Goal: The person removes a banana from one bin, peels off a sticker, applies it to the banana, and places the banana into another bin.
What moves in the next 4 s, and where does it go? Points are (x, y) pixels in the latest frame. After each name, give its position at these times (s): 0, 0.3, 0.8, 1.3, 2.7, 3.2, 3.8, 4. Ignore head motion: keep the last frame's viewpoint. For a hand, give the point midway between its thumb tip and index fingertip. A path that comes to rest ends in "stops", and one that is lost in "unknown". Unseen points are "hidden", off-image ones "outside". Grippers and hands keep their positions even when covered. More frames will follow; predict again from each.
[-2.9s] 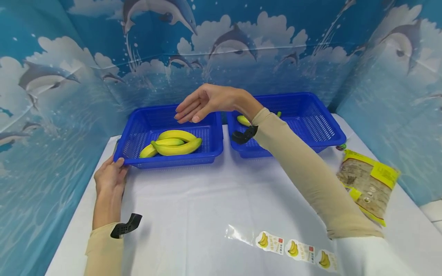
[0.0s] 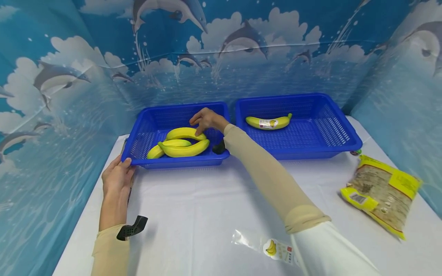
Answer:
yellow banana: (186, 133) (185, 128) (186, 117) (190, 110) (235, 149) (249, 170) (252, 188) (253, 189)
right hand: (200, 128) (198, 122) (200, 111) (207, 102) (256, 142) (269, 164) (271, 183) (271, 184)

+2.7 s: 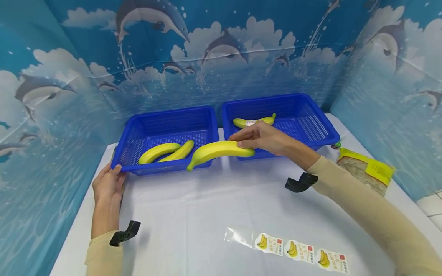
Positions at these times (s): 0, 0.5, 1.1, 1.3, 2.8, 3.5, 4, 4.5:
yellow banana: (220, 149) (234, 168) (240, 185) stops
banana label sticker: (269, 244) (269, 244) (269, 244) (269, 244) (269, 244) (269, 244) (269, 244) (262, 234)
clear sticker backing strip: (285, 248) (285, 248) (285, 248) (285, 248) (285, 248) (284, 248) (283, 248) (275, 239)
left hand: (124, 163) (124, 164) (124, 164) (124, 164) (256, 227) (251, 236) (252, 236) (248, 226)
right hand: (241, 141) (254, 162) (257, 179) (257, 180) (261, 180) (260, 178) (261, 179) (262, 198)

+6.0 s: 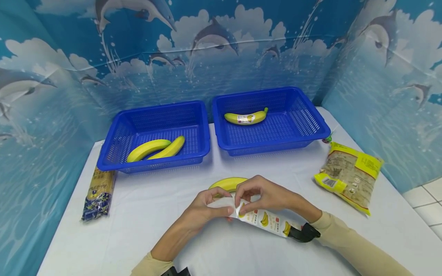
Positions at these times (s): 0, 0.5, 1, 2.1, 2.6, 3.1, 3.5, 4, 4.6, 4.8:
banana label sticker: (248, 212) (249, 213) (249, 213) (252, 211) (249, 207) (248, 195) (242, 186) (238, 185) (234, 182) (233, 181)
clear sticker backing strip: (258, 217) (259, 219) (257, 218) (263, 223) (260, 237) (253, 230) (241, 231) (244, 235) stops
left hand: (240, 205) (240, 206) (240, 205) (237, 215) (235, 218) (230, 212) (221, 216) (217, 215) (229, 184) (229, 183)
right hand: (246, 210) (246, 212) (248, 212) (252, 203) (249, 197) (252, 188) (254, 181) (253, 181) (248, 177) (247, 177)

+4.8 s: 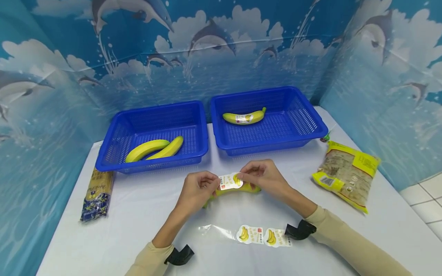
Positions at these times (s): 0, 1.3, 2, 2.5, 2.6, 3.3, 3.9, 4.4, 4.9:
yellow banana: (230, 187) (230, 187) (231, 185) (231, 184) (231, 184) (231, 185) (241, 184) (255, 170) (270, 144)
banana label sticker: (231, 181) (231, 183) (231, 184) (232, 183) (231, 184) (231, 184) (240, 182) (256, 169) (273, 142)
left hand: (227, 183) (225, 184) (230, 183) (230, 184) (230, 185) (226, 189) (235, 187) (237, 169) (224, 153)
right hand: (245, 177) (246, 178) (243, 181) (243, 183) (243, 183) (243, 183) (247, 176) (263, 163) (278, 134)

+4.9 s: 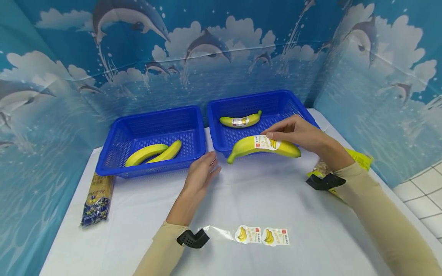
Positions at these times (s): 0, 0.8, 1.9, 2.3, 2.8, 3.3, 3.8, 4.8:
yellow banana: (263, 144) (252, 119) (247, 121) (246, 129) stops
banana label sticker: (267, 143) (255, 117) (248, 119) (248, 127) (246, 129) stops
right hand: (272, 135) (260, 110) (254, 114) (254, 123) (253, 125) (254, 123) (255, 121) (243, 122)

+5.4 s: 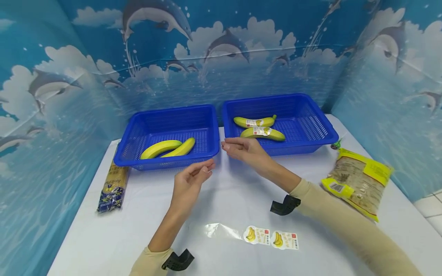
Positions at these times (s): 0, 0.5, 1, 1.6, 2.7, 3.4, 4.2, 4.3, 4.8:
left hand: (217, 164) (146, 149) (115, 155) (122, 159) stops
right hand: (232, 143) (225, 147) (225, 147) (225, 147) (197, 131) (179, 129) (178, 135) (178, 135) (180, 138)

